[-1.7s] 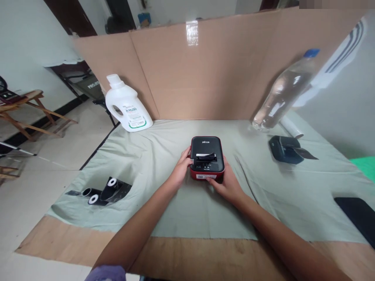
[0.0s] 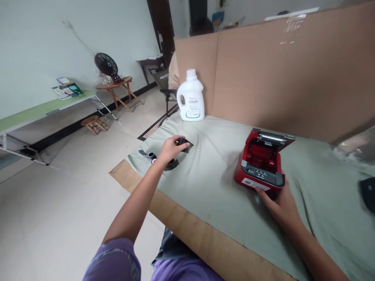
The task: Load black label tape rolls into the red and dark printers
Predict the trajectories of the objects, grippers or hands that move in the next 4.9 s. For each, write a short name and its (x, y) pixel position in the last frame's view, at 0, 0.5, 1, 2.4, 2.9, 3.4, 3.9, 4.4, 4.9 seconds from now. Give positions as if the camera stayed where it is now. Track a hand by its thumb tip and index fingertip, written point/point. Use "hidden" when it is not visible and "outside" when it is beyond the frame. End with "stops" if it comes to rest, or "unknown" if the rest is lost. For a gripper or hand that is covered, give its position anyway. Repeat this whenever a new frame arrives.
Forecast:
red and black label printer: (262, 165) (263, 164) (263, 165) (264, 173) (264, 173) (264, 173) (264, 173) (268, 166) (264, 167)
black tape roll with white core: (183, 144) (170, 141) stops
black tape roll with white core: (157, 164) (157, 164) (157, 164) (256, 160) (262, 154) (267, 164) (263, 165) (263, 168) hidden
left hand: (189, 144)/(186, 140) (174, 145)/(171, 141) (148, 161)/(153, 156) (263, 166)/(261, 158) (267, 162)/(263, 139) (281, 194)/(267, 200) (273, 183)/(267, 196) (273, 187)/(265, 201) (248, 170)/(241, 184)
right hand: (256, 186)/(274, 166) (256, 186)/(274, 167) (255, 186)/(270, 169) (264, 166)/(260, 164) (270, 160)/(264, 153) (270, 161)/(264, 163) (262, 158)/(260, 162) (289, 145)/(287, 148) (278, 169)/(280, 156)

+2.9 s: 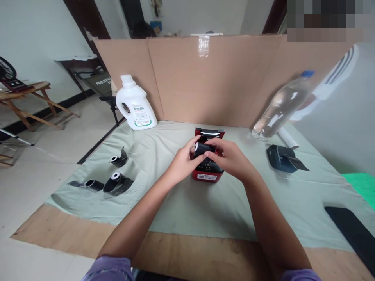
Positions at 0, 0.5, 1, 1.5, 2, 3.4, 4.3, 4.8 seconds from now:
red and black label printer: (207, 165) (207, 165) (207, 165) (208, 158) (208, 159) (208, 160) (208, 159) (159, 139)
black tape roll with white core: (203, 149) (210, 155) (209, 157) (208, 160) hidden hidden hidden hidden
left hand: (206, 155)/(202, 136) (222, 178)/(215, 186) (216, 171)/(214, 183) (216, 174)/(214, 188) (197, 165)/(194, 180) (199, 156)/(196, 145) (202, 167)/(194, 148) (150, 143)/(154, 129)
right hand: (207, 153)/(203, 148) (213, 153)/(210, 155) (208, 151)/(208, 155) (221, 136)/(221, 138) (220, 156)/(221, 145) (222, 158)/(219, 150) (221, 168)/(218, 156) (164, 151)/(165, 134)

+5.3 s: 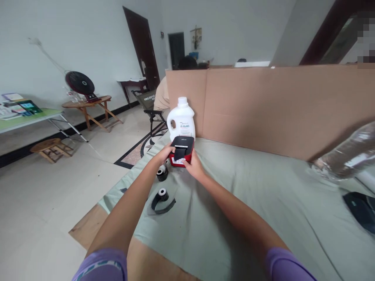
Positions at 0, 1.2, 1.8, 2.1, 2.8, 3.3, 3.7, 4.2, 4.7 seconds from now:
small dark label printer: (361, 211) hidden (273, 203) (262, 199) (259, 199) (258, 201) (257, 201) (257, 201) (257, 198)
left hand: (175, 152)/(180, 145) (163, 172)/(159, 163) (262, 241)/(260, 217) (261, 254)/(262, 228) (244, 200)/(250, 189) (243, 199)/(250, 190) (242, 199)/(248, 191) (238, 199)/(244, 191) (240, 195)/(246, 190)

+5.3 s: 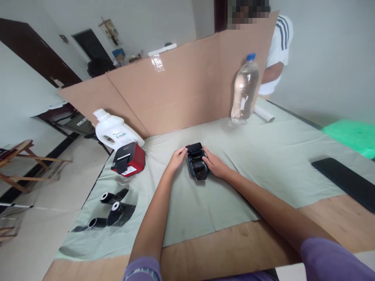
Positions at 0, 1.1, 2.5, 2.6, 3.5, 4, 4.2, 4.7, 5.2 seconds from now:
black tape roll with white core: (108, 198) (108, 198) (109, 196) (98, 184) (187, 157) (185, 153) stops
black tape roll with white core: (197, 163) (187, 150) (136, 206) stops
left hand: (189, 148)/(191, 150) (186, 152)/(185, 143) (107, 196)/(107, 188) (106, 183)/(101, 180) (186, 158)/(187, 149) (185, 156)/(181, 147) (184, 156)/(183, 149) stops
right hand: (203, 157)/(201, 145) (209, 150)/(206, 144) (208, 149)/(205, 145) (205, 151)/(203, 146) (190, 152)/(180, 142) (188, 153)/(180, 151) (188, 154)/(180, 150) (190, 156)/(185, 156) (189, 153)/(184, 157)

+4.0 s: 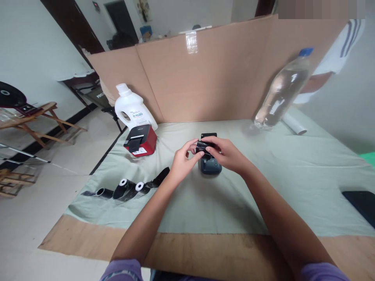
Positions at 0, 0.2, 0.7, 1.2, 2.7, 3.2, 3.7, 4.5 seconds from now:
black tape roll with white core: (203, 148) (203, 147) (203, 148) (203, 149) (209, 154) (207, 156) hidden hidden
left hand: (202, 151)/(199, 140) (202, 151)/(201, 143) (200, 149)/(200, 144) (200, 149)/(200, 145) (213, 167)/(209, 178) (213, 167)/(209, 178) (213, 171)/(207, 182) (204, 156)/(199, 161)
right hand: (208, 149)/(199, 144) (207, 149)/(200, 144) (209, 153)/(202, 151) (209, 149)/(202, 152) (215, 151)/(211, 148) (214, 147)/(214, 140) (213, 153)/(213, 151) (212, 155)/(212, 146)

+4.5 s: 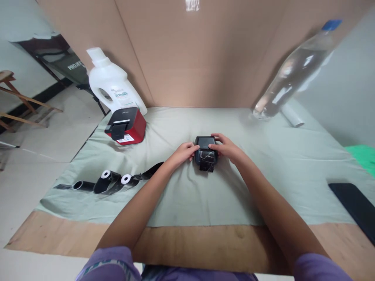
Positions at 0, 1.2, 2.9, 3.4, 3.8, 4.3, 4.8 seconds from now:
red and black label printer: (127, 126) (127, 126) (165, 120) (213, 141) (210, 144) stops
small dark label printer: (206, 151) (295, 140) (290, 138) stops
right hand: (209, 145)/(209, 136) (293, 153)/(296, 138) (165, 133)/(171, 112) (209, 158)/(221, 139) (207, 161)/(219, 141) stops

